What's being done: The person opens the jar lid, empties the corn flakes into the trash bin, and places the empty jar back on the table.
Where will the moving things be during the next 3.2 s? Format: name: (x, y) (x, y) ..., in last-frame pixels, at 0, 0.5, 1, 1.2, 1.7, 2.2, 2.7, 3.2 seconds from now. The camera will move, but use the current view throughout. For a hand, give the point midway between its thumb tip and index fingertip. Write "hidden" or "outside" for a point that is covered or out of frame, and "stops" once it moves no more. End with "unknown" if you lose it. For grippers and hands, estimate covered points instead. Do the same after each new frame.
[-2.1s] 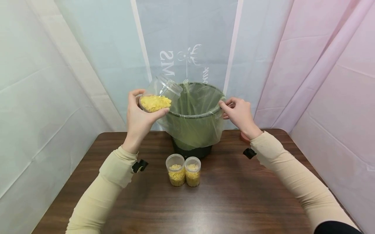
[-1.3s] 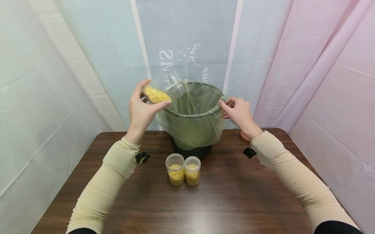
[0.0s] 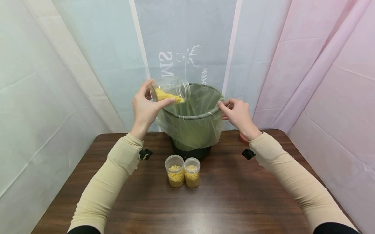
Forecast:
left hand: (166, 88) (167, 87) (167, 87) (168, 87) (169, 88) (170, 88) (172, 88) (174, 87)

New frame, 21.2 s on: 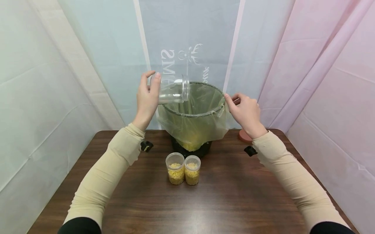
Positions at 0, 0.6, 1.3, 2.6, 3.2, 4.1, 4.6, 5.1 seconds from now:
clear plastic jar: (170, 89) (166, 91) (162, 95) (147, 106) (144, 112) (142, 118) (141, 123) (139, 128)
left hand: (159, 72) (153, 77) (151, 87) (137, 105) (136, 110) (135, 120) (137, 122) (137, 125)
right hand: (231, 98) (235, 100) (241, 103) (240, 114) (242, 121) (249, 130) (253, 134) (253, 140)

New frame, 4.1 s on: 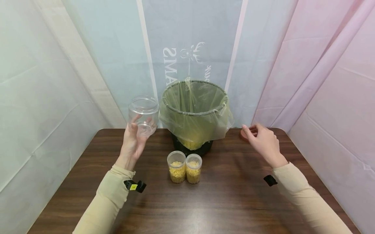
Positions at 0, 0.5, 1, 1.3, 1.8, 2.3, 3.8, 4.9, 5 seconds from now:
clear plastic jar: (144, 116) (143, 121) (141, 126) (139, 129) (139, 134) (140, 141) (137, 144) (136, 138) (137, 137)
left hand: (137, 118) (139, 120) (139, 123) (140, 128) (139, 134) (141, 142) (138, 146) (137, 138) (138, 137)
right hand: (251, 129) (255, 133) (255, 139) (254, 141) (253, 149) (255, 152) (256, 149) (251, 149) (251, 150)

